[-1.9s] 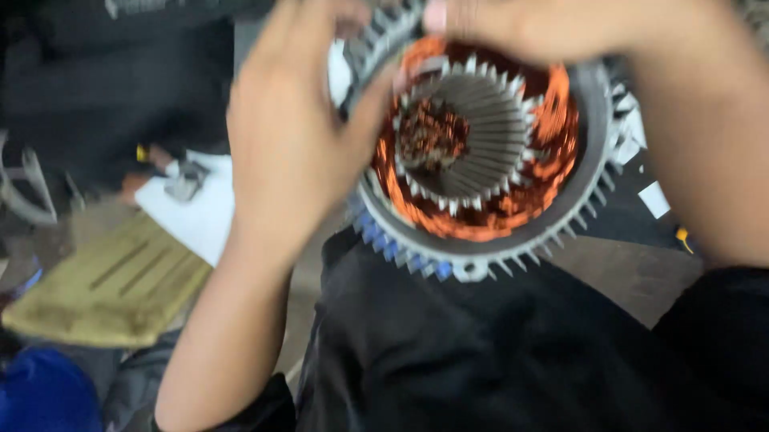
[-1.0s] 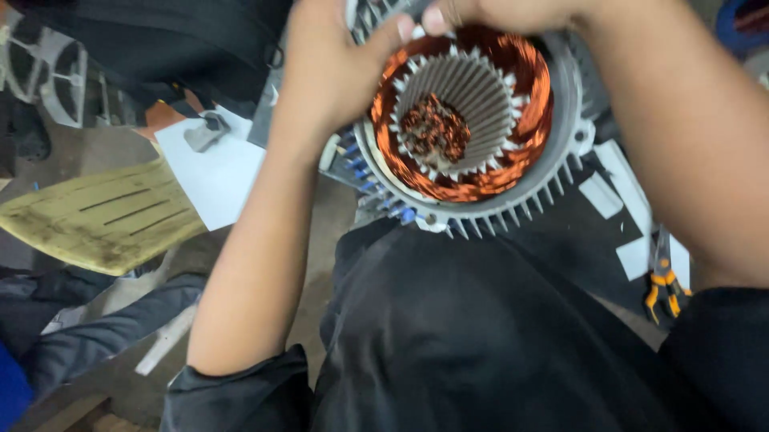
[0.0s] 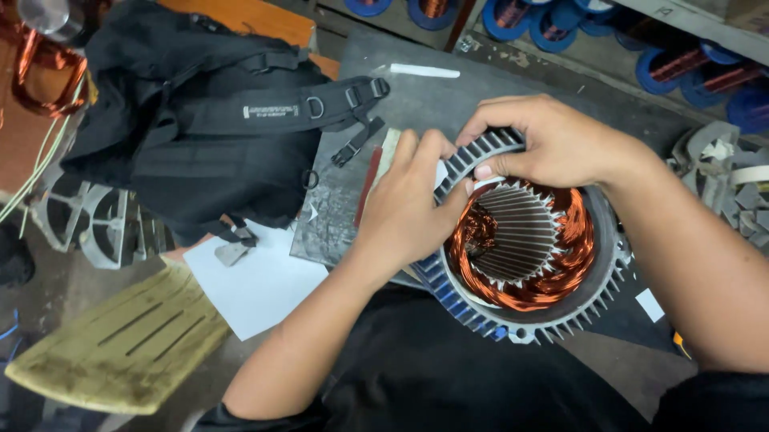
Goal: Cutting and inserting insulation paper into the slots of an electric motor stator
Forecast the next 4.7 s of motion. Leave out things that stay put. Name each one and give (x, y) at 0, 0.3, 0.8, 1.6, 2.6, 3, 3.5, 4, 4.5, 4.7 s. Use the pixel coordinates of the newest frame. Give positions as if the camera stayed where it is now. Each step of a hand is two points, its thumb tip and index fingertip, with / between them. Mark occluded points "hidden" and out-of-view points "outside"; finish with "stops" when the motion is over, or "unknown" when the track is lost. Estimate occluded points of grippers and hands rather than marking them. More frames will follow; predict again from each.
finned motor stator with copper windings: (519, 238) (519, 212) (537, 170) (516, 218) (505, 218) (527, 228) (525, 242) (515, 246) (521, 242) (524, 245)
white insulation paper pieces: (441, 174) (459, 149) (511, 75) (451, 212) (457, 227) (471, 208) (466, 172) (462, 141) (461, 131) (443, 138)
curved white insulation paper piece: hidden hidden (558, 92) (546, 199) (500, 183) hidden hidden hidden hidden hidden
left hand: (469, 183)/(448, 163) (444, 152)/(434, 111) (534, 66)/(582, 26) (474, 203)/(475, 171) (477, 207)/(473, 167) (461, 176)/(487, 173) (519, 171)/(519, 174) (524, 175)/(516, 181) (518, 183)/(515, 181) (506, 184)/(503, 184)
right hand: (475, 175)/(459, 150) (499, 150)/(475, 112) (535, 124)/(564, 115) (548, 204)/(551, 200) (549, 176)/(530, 178) (538, 176)/(545, 179) (544, 183)/(561, 206) (553, 194)/(570, 216) (552, 194)/(569, 210) (542, 190)/(550, 203)

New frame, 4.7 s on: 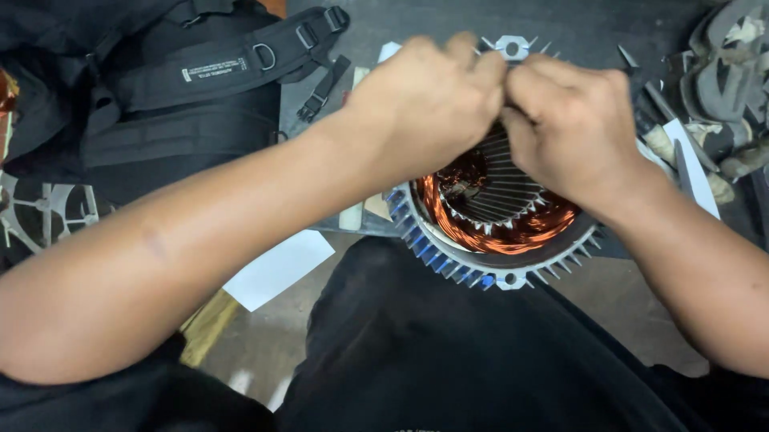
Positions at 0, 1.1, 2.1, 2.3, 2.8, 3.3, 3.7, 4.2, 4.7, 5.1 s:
finned motor stator with copper windings: (499, 168) (482, 170) (501, 163) (498, 160) (499, 165) (471, 179) (479, 187) (490, 186) (462, 198) (468, 191)
white insulation paper pieces: (389, 52) (385, 153) (366, 173) (366, 178) (366, 191) (383, 172) (409, 68) (392, 85) (400, 142) (387, 156)
left hand: (474, 98)/(471, 99) (476, 108)/(462, 126) (430, 117)/(446, 131) (425, 118)/(436, 131) (437, 123)/(436, 126) (447, 114)/(460, 133) (498, 86)/(495, 89) (495, 97)/(501, 72) (474, 121)/(470, 129) (449, 116)/(441, 104)
right hand: (518, 98)/(528, 111) (508, 78)/(501, 86) (479, 84)/(488, 81) (483, 80)/(474, 83) (509, 71)/(475, 90) (496, 81)/(498, 75) (532, 87)/(524, 79) (543, 89)/(532, 94) (491, 88)/(493, 87) (471, 91)/(480, 91)

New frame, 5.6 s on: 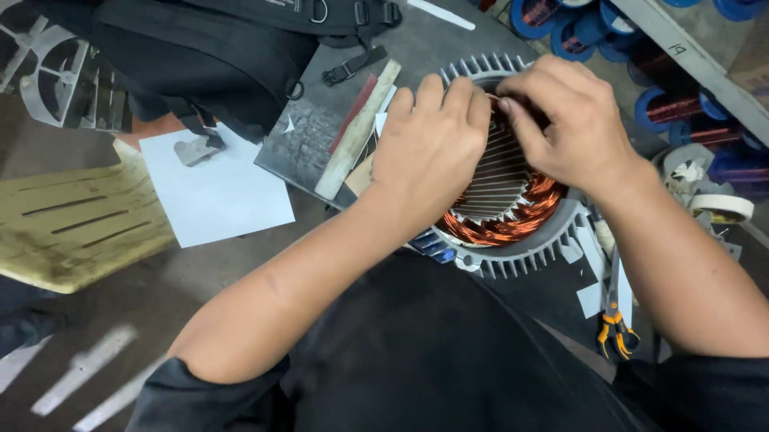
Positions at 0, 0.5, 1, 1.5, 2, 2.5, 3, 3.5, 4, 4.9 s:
finned motor stator with copper windings: (493, 168) (484, 165) (479, 168) (478, 170) (483, 165) (491, 162) (456, 63) (468, 67) (495, 133) (490, 178)
white insulation paper pieces: (381, 122) (385, 123) (398, 115) (409, 109) (395, 114) (360, 99) (379, 44) (386, 48) (444, 53) (398, 79)
left hand: (459, 116)/(467, 110) (465, 107)/(464, 105) (470, 112)/(474, 111) (489, 113)/(489, 110) (473, 108)/(470, 101) (400, 71)/(403, 55) (412, 42)/(429, 44) (418, 48)/(438, 44) (475, 39)/(481, 31) (474, 94)/(484, 103)
right hand: (507, 98)/(507, 93) (504, 96)/(490, 91) (526, 112)/(521, 113) (517, 116)/(522, 105) (519, 133)/(514, 108) (544, 90)/(535, 84) (509, 96)/(500, 85) (503, 94)/(510, 91) (503, 91)/(507, 51) (511, 103)/(523, 109)

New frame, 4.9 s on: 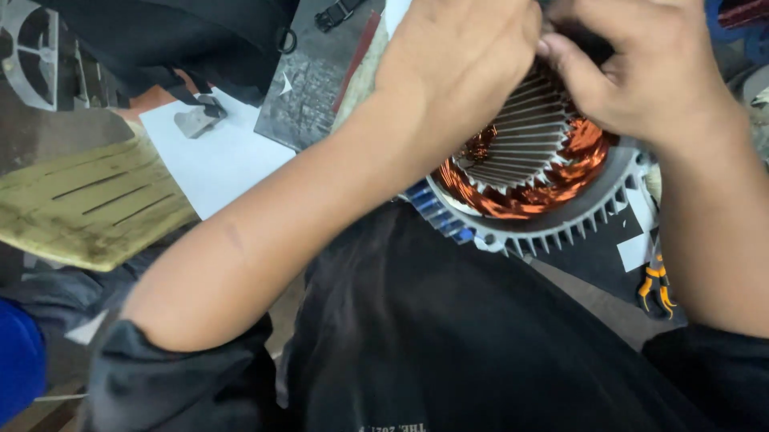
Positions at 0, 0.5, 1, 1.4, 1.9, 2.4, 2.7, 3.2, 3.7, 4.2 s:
finned motor stator with copper windings: (517, 132) (515, 124) (514, 116) (525, 125) (458, 28) (481, 14) (522, 82) (539, 96) (544, 97) (557, 114)
white insulation paper pieces: (395, 14) outside outside outside (362, 18) outside (350, 49) (365, 36) (372, 26) (382, 33)
curved white insulation paper piece: hidden hidden (495, 34) (496, 49) (498, 68) (493, 19) (519, 47) (532, 36) (538, 27) hidden

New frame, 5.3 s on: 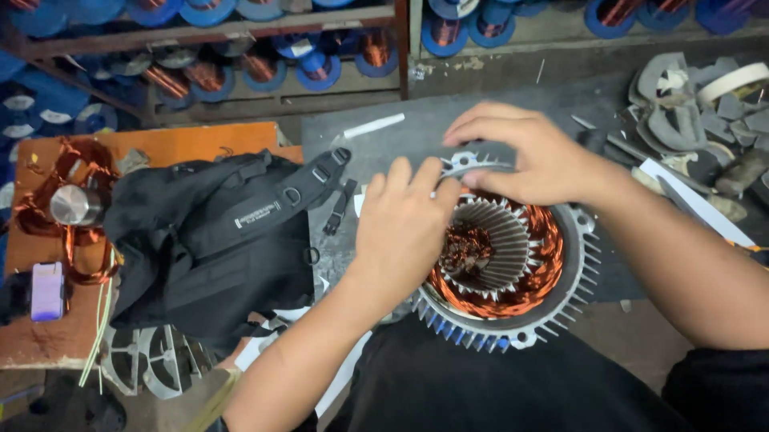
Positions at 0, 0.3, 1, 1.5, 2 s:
white insulation paper pieces: (359, 204) (372, 220) (393, 232) (390, 272) (389, 260)
left hand: (443, 198)/(448, 193) (451, 199)/(451, 201) (464, 202)/(464, 204) (455, 224)/(445, 190) (454, 221)/(455, 202)
right hand: (462, 178)/(450, 149) (476, 200)/(486, 195) (495, 189)/(490, 187) (472, 186)/(478, 182) (486, 188)/(477, 192)

